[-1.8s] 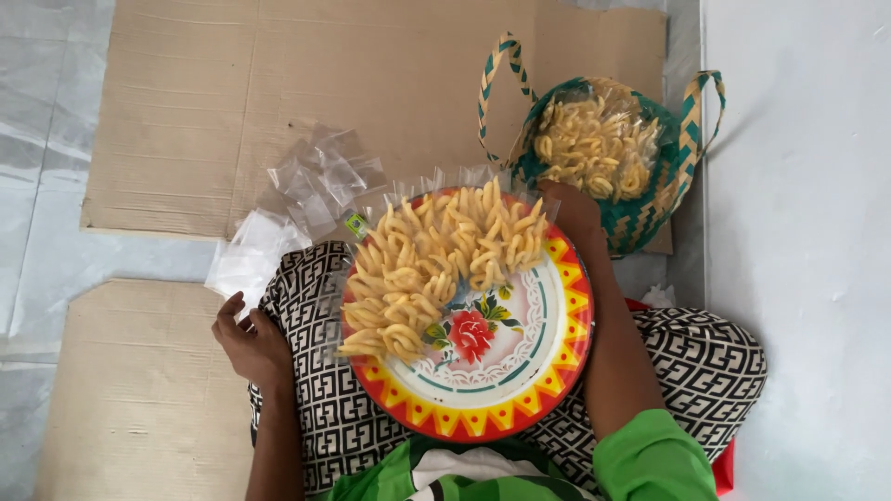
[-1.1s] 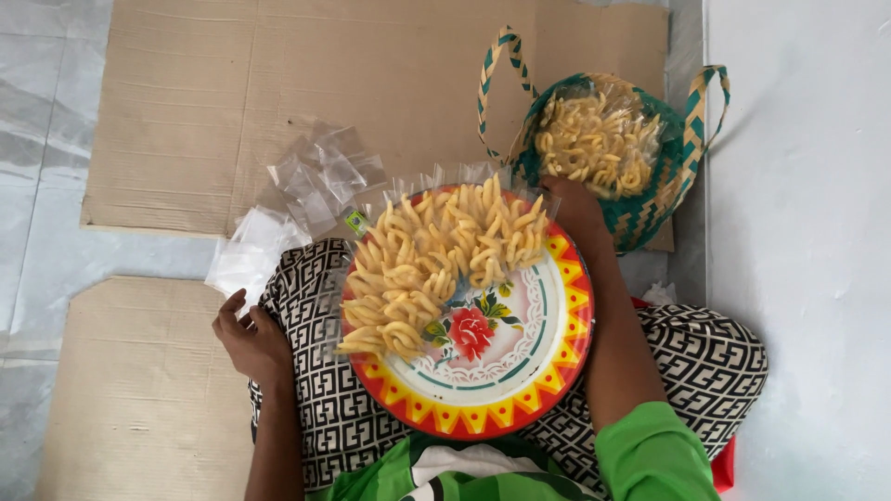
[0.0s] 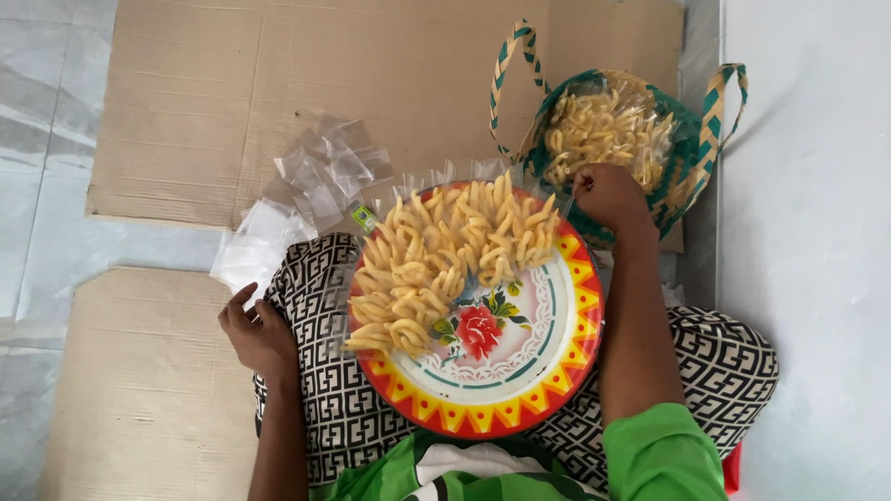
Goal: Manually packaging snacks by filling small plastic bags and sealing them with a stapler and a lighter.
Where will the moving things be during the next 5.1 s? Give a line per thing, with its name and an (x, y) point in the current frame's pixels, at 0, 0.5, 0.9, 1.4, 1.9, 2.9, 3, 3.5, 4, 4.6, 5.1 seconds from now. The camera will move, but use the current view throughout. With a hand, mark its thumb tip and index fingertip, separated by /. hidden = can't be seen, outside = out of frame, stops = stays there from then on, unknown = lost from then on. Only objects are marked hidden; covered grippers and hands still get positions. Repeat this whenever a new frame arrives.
red stapler: hidden (586, 195) (588, 194) (588, 197) (585, 187) (631, 174) (630, 187) (532, 261) (590, 285) (783, 310) (811, 209)
small clear bag of yellow snacks: (497, 264) (497, 264) (497, 264) (497, 264) (497, 264) (497, 264) (497, 264) (497, 264) (511, 255) (550, 285) (560, 263)
left hand: (260, 304)/(257, 291) (261, 304)/(258, 291) (261, 302)/(261, 291) (260, 302)/(260, 289) (261, 302)/(261, 289) (262, 303)/(260, 290) (261, 302)/(260, 289) (262, 306)/(260, 291) (264, 285)/(242, 261) (572, 333)/(580, 297) (563, 272)/(588, 250)
right hand: (583, 186)/(582, 198) (577, 203)/(567, 193) (577, 197)/(572, 191) (575, 200)/(572, 197) (567, 181)/(555, 164) (594, 169)/(584, 154) (590, 183)/(578, 165) (518, 257)/(502, 245) (547, 277)/(533, 277) (804, 238)/(833, 197) outside/(864, 168)

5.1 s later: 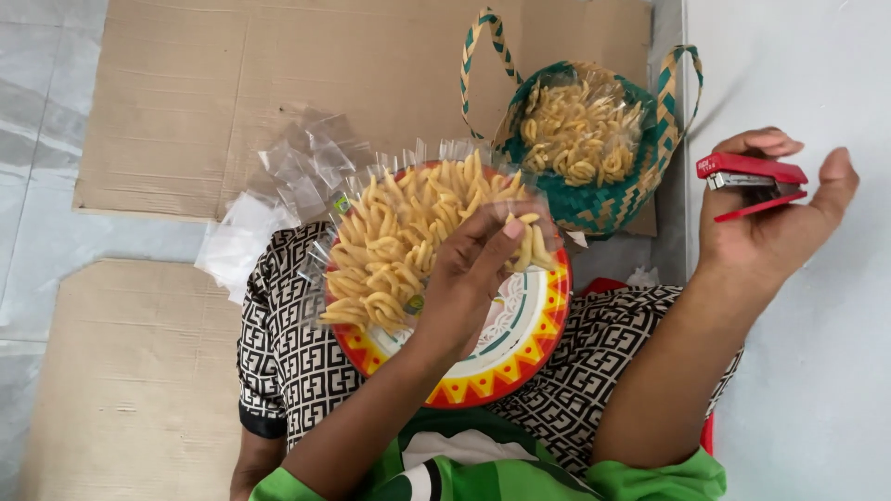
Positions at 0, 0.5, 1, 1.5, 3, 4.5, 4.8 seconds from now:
red stapler: (752, 182) (722, 175) (616, 235) (614, 225) (645, 169) (745, 382) (742, 383)
small clear bag of yellow snacks: (530, 244) (540, 247) (529, 243) (531, 241) (549, 266) (583, 348) (583, 349)
left hand: (517, 230)/(540, 211) (526, 235)/(549, 230) (540, 246)/(533, 200) (510, 233)/(511, 229) (534, 263)/(539, 237) (597, 364)/(614, 351) (598, 368)/(609, 355)
right hand: (843, 155)/(796, 143) (801, 154)/(758, 152) (553, 251)/(552, 226) (556, 229)/(566, 228) (681, 135)/(658, 143) (781, 489)/(732, 353) (797, 477)/(743, 362)

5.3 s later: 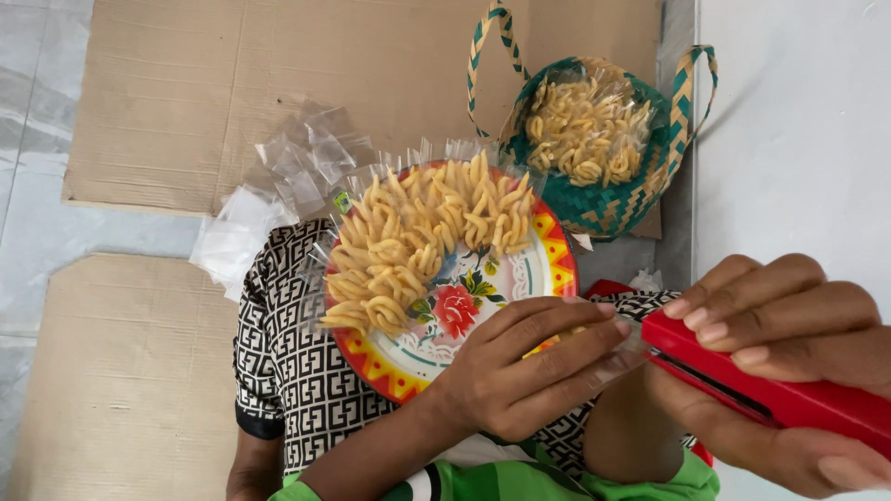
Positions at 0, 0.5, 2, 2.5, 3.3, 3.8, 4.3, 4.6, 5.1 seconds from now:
red stapler: (766, 385) (765, 341) (727, 395) (728, 398) (727, 356) (716, 233) (625, 247) (727, 212) (623, 142)
small clear bag of yellow snacks: (588, 345) (591, 344) (569, 316) (567, 318) (563, 318) (561, 270) (554, 277) (622, 204) (569, 154)
left hand: (611, 371)/(627, 353) (614, 369)/(623, 339) (598, 345)/(598, 337) (598, 348)/(606, 339) (602, 344)/(604, 336) (549, 285)/(559, 267) (543, 286)/(554, 269) (413, 229)/(415, 214) (211, 256)/(199, 248)
right hand: (858, 481)/(758, 356) (889, 420)/(780, 308) (791, 500)/(729, 364) (793, 487)/(710, 369) (793, 407)/(688, 339) (729, 192)/(711, 184) (569, 271)/(576, 254) (677, 199)/(689, 183) (600, 139)/(604, 142)

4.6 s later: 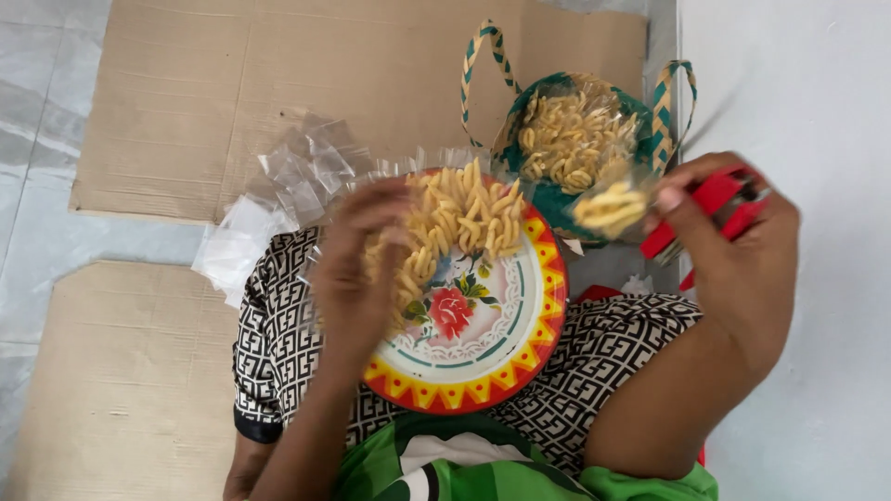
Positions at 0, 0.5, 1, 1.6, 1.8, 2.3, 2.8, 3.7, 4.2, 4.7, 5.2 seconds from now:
red stapler: (710, 213) (613, 149) (557, 166) (559, 167) (561, 167) (602, 166) (532, 231) (663, 267) (663, 284) (619, 252) (682, 259)
small clear bag of yellow snacks: (611, 207) (560, 162) (542, 169) (539, 163) (540, 163) (536, 167) (536, 167) hidden hidden hidden hidden
small clear bag of yellow snacks: (501, 234) (501, 234) (501, 234) (501, 234) (501, 234) (501, 234) (508, 262) (536, 284) (558, 310) (539, 300) (539, 292)
left hand: (411, 235)/(412, 221) (214, 268)/(203, 260) (243, 265)/(239, 252) (245, 265)/(241, 251) (247, 264)/(242, 251) (236, 268)/(235, 257) (240, 274)/(223, 262) (538, 290)/(543, 256) (547, 306)/(539, 293) (519, 285)/(534, 290) (522, 308)/(541, 288)
right hand: (663, 202)/(674, 186) (590, 146)/(594, 149) (538, 170)/(550, 161) (545, 168)/(556, 162) (544, 168)/(554, 165) (580, 159)/(575, 147) (526, 235)/(524, 229) (585, 294)/(597, 238) (588, 291)/(604, 287) (556, 260)/(572, 257) (702, 212)/(666, 230)

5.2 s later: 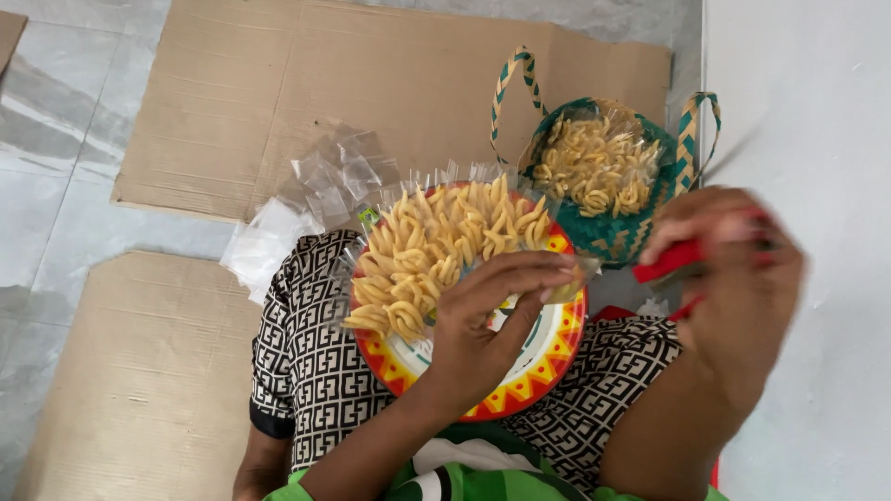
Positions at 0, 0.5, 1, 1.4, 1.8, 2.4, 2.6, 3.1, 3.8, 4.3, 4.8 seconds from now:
red stapler: (703, 260) (780, 365) (756, 380) (746, 378) (744, 380) (741, 368) (740, 353) (722, 307) (730, 322) (677, 333) (674, 339)
small clear bag of yellow snacks: (565, 281) (596, 311) (572, 313) (576, 316) (575, 319) (576, 319) (577, 317) (580, 320) (582, 298) hidden hidden
left hand: (545, 300)/(567, 280) (592, 335)/(607, 321) (595, 356)/(599, 345) (598, 364)/(606, 350) (600, 368)/(603, 362) (605, 365)/(608, 360) (605, 361)/(609, 353) (599, 344)/(605, 329) (584, 323)/(591, 307) (582, 332)/(592, 309) (585, 335)/(591, 316)
right hand: (725, 216)/(688, 234) (876, 489)/(807, 340) (847, 498)/(776, 368) (832, 492)/(760, 363) (843, 485)/(750, 372) (868, 478)/(732, 357) (858, 440)/(724, 344) (822, 350)/(708, 292) (838, 412)/(775, 293) (756, 425)/(716, 313) (751, 429)/(715, 327)

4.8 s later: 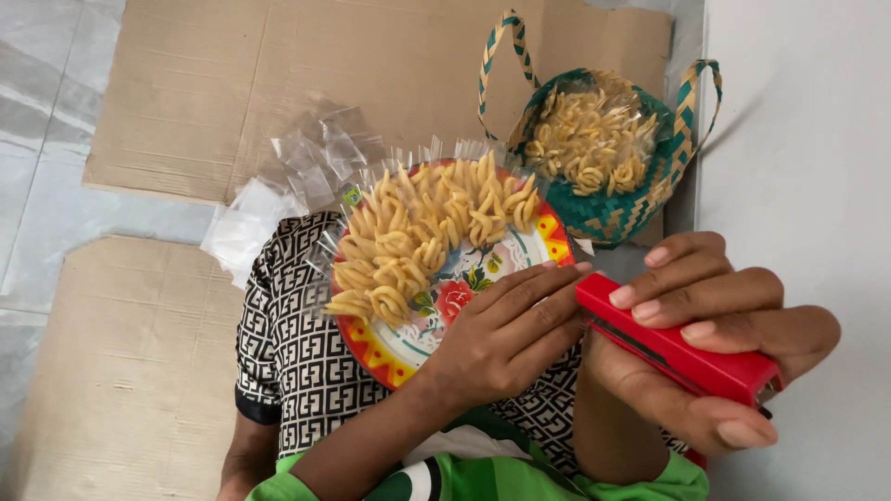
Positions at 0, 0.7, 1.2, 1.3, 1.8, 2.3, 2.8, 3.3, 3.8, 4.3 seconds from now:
red stapler: (677, 341) (687, 341) (691, 348) (692, 346) (792, 329) (659, 253) (822, 204) (714, 177) (585, 168) (584, 170)
small clear bag of yellow snacks: hidden hidden hidden hidden (565, 280) (558, 250) (721, 180) (655, 180) (570, 163) (568, 167)
left hand: (581, 330)/(588, 310) (586, 334)/(591, 320) (590, 340)/(596, 321) (593, 340)/(599, 321) (553, 295)/(564, 286) (526, 278)/(534, 260) (167, 239)/(153, 216) (271, 237)/(267, 221) (275, 239)/(277, 227) (275, 239)/(279, 228)
right hand: (761, 443)/(722, 328) (787, 430)/(699, 326) (771, 418)/(688, 335) (776, 412)/(688, 331) outside/(854, 277) (595, 250)/(605, 235) (772, 170)/(787, 178) (685, 173)/(690, 165) (576, 173)/(578, 169) (577, 168)/(581, 168)

